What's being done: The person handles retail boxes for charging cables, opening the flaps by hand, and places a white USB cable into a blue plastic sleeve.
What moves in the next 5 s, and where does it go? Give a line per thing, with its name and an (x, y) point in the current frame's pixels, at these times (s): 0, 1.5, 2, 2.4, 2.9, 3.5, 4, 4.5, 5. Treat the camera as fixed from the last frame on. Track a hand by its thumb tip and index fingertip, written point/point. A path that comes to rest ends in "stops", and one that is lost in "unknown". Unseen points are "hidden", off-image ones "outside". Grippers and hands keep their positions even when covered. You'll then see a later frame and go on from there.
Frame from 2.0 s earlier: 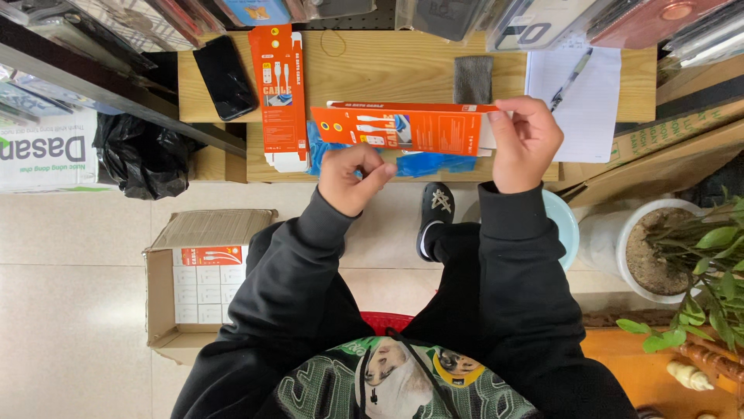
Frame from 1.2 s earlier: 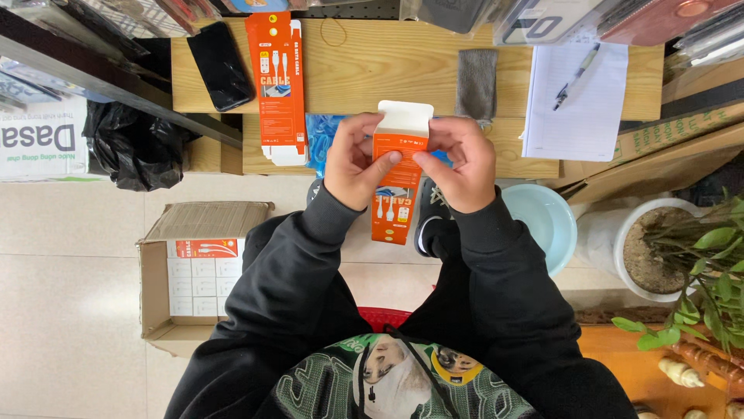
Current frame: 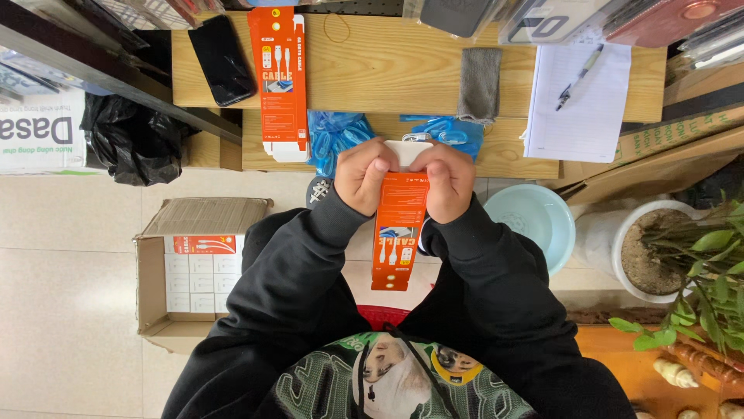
orange cable retail box: (399, 218) (399, 209) (398, 181) (398, 192) (392, 189) (386, 175) (398, 158) (395, 173) (389, 180)
left hand: (381, 154)/(395, 172) (402, 152)/(402, 145) (396, 143)/(392, 131) (399, 143)/(397, 141) (395, 135)/(396, 135) (386, 127)/(385, 127) (411, 155)/(402, 130) (415, 161)/(408, 137) (408, 151)/(391, 125)
right hand: (435, 157)/(414, 174) (417, 150)/(414, 151) (410, 140)/(406, 134) (406, 139)/(403, 145) (413, 138)/(406, 143) (402, 151)/(411, 119) (416, 140)/(429, 124) (434, 131)/(432, 134) (423, 142)/(417, 126)

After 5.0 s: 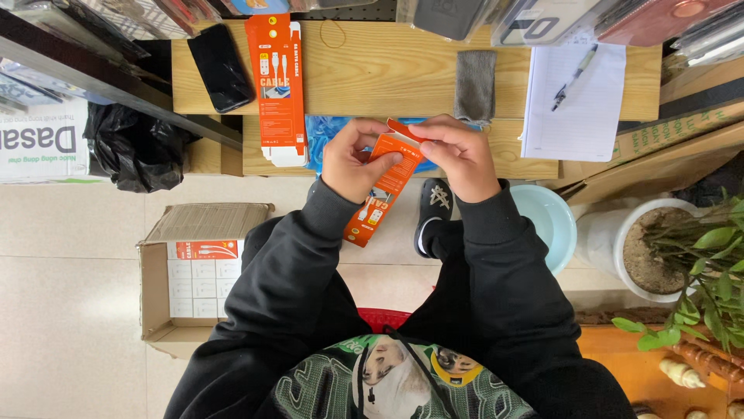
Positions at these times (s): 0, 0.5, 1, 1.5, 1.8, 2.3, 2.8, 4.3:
orange cable retail box: (385, 183) (398, 142) (376, 150) (372, 152) (370, 151) (387, 139) (389, 142) (398, 203)
left hand: (403, 153)/(386, 129) (424, 165)/(387, 115) (410, 158)/(406, 120) (406, 157)/(406, 121) (408, 155)/(403, 119) (403, 148)/(396, 113) (409, 151)/(399, 120) (406, 191)/(405, 140)
right hand: (417, 144)/(411, 129) (418, 135)/(427, 119) (423, 132)/(430, 128) (423, 131)/(427, 131) (419, 133)/(422, 130) (406, 143)/(412, 126) (404, 146)/(408, 133) (415, 167)/(410, 140)

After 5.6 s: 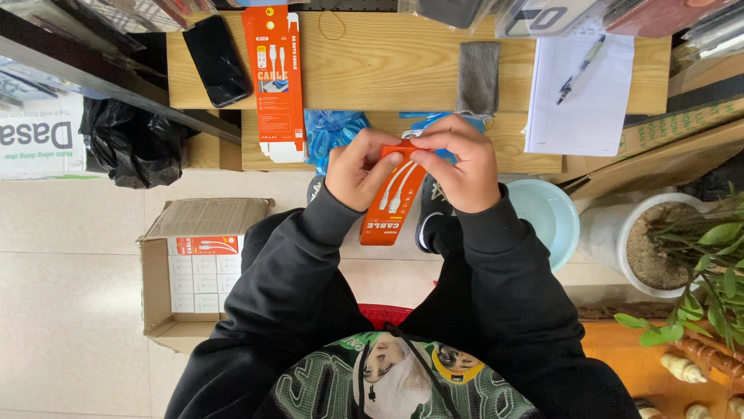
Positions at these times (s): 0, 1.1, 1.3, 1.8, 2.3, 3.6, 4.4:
orange cable retail box: (393, 193) (398, 202) (400, 199) (397, 193) (396, 139) (381, 133) (374, 108)
left hand: (402, 154)/(401, 137) (399, 146)/(399, 144) (399, 148)/(396, 147) (393, 146)/(393, 141) (400, 145)/(399, 128) (413, 158)/(403, 144) (414, 161)/(419, 164)
right hand: (412, 150)/(415, 140) (409, 148)/(408, 142) (403, 149)/(404, 145) (419, 149)/(414, 144) (410, 141)/(418, 106) (397, 160)/(414, 107) (483, 122)/(449, 101)

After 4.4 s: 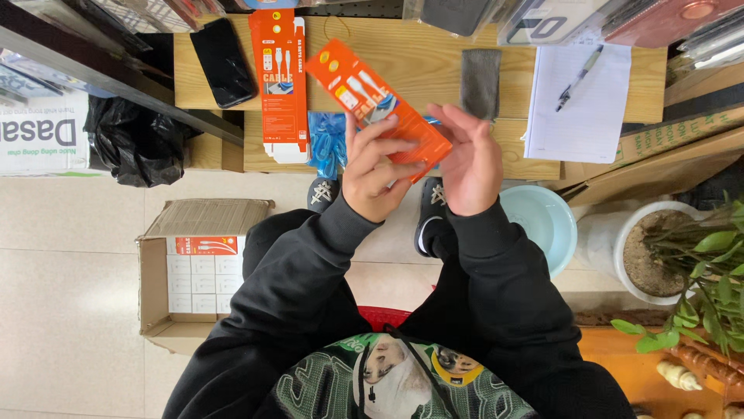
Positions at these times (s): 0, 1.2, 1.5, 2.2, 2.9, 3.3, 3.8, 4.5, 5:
orange cable retail box: (379, 111) (442, 140) (405, 160) (403, 143) (404, 161) stops
left hand: (417, 163)/(422, 166) (413, 172)/(414, 145) (407, 153)/(398, 123) (400, 150)/(393, 124) (405, 157)/(398, 133) (404, 159)/(392, 137) (408, 159)/(398, 133) (402, 158)/(391, 134) (404, 158)/(392, 134)
right hand: (484, 126)/(452, 106) (463, 127)/(475, 101) (426, 137)/(447, 100) (426, 141)/(442, 124) (428, 150)/(436, 124) (421, 148)/(425, 132) (416, 150)/(425, 136) (418, 148)/(424, 142) (415, 152)/(425, 134)

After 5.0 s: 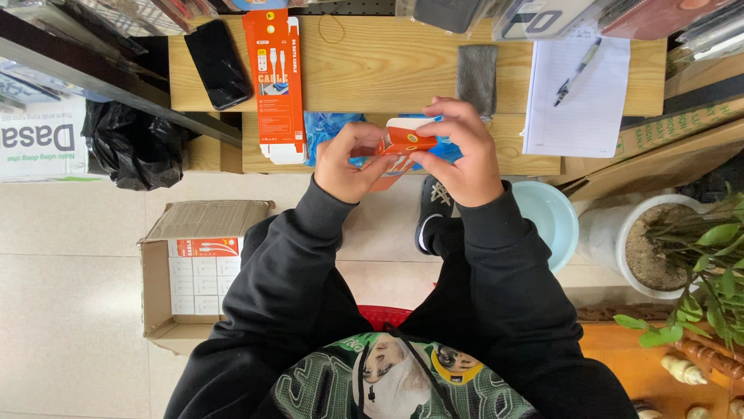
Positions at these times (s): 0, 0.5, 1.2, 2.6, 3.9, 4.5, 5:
orange cable retail box: (398, 157) (400, 163) (397, 171) (402, 212) (398, 217) stops
left hand: (400, 156)/(387, 132) (401, 156)/(395, 137) (404, 160)/(390, 161) (402, 151)/(387, 173) stops
right hand: (410, 150)/(420, 133) (411, 149)/(418, 148) (405, 158)/(414, 161) (414, 154)/(419, 169) (400, 162)/(400, 170) (407, 161)/(419, 170) (414, 161)/(418, 168)

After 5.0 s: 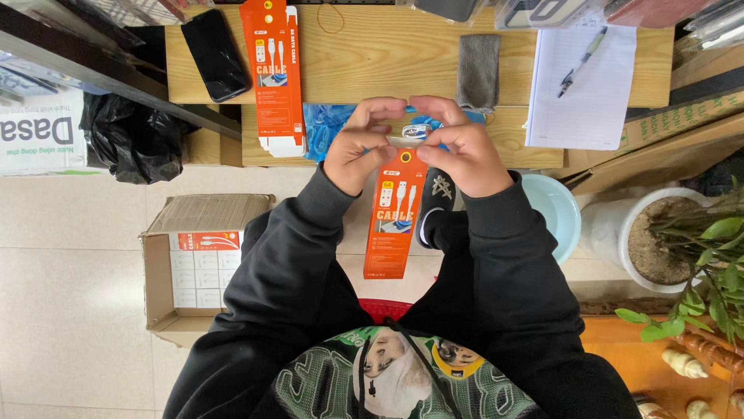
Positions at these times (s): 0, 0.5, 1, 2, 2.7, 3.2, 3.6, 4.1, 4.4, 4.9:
orange cable retail box: (394, 209) (405, 140) (405, 132) (387, 119) (394, 129) (401, 157) (400, 159) (396, 156) (399, 158) (393, 185)
left hand: (399, 148)/(388, 162) (428, 159)/(398, 96) (414, 156)/(393, 89) (407, 134)/(417, 116) (405, 140)/(389, 138) (411, 154)/(392, 144) (410, 156)/(394, 143) (410, 153)/(393, 139) (411, 157)/(396, 146) (406, 167)/(386, 151)
right hand: (414, 153)/(418, 160) (430, 123)/(430, 124) (447, 125)/(449, 101) (411, 134)/(411, 131) (424, 136)/(397, 135) (418, 136)/(404, 132) (407, 150)/(400, 132) (406, 146)/(413, 125) (405, 151)/(415, 124) (410, 164)/(408, 157)

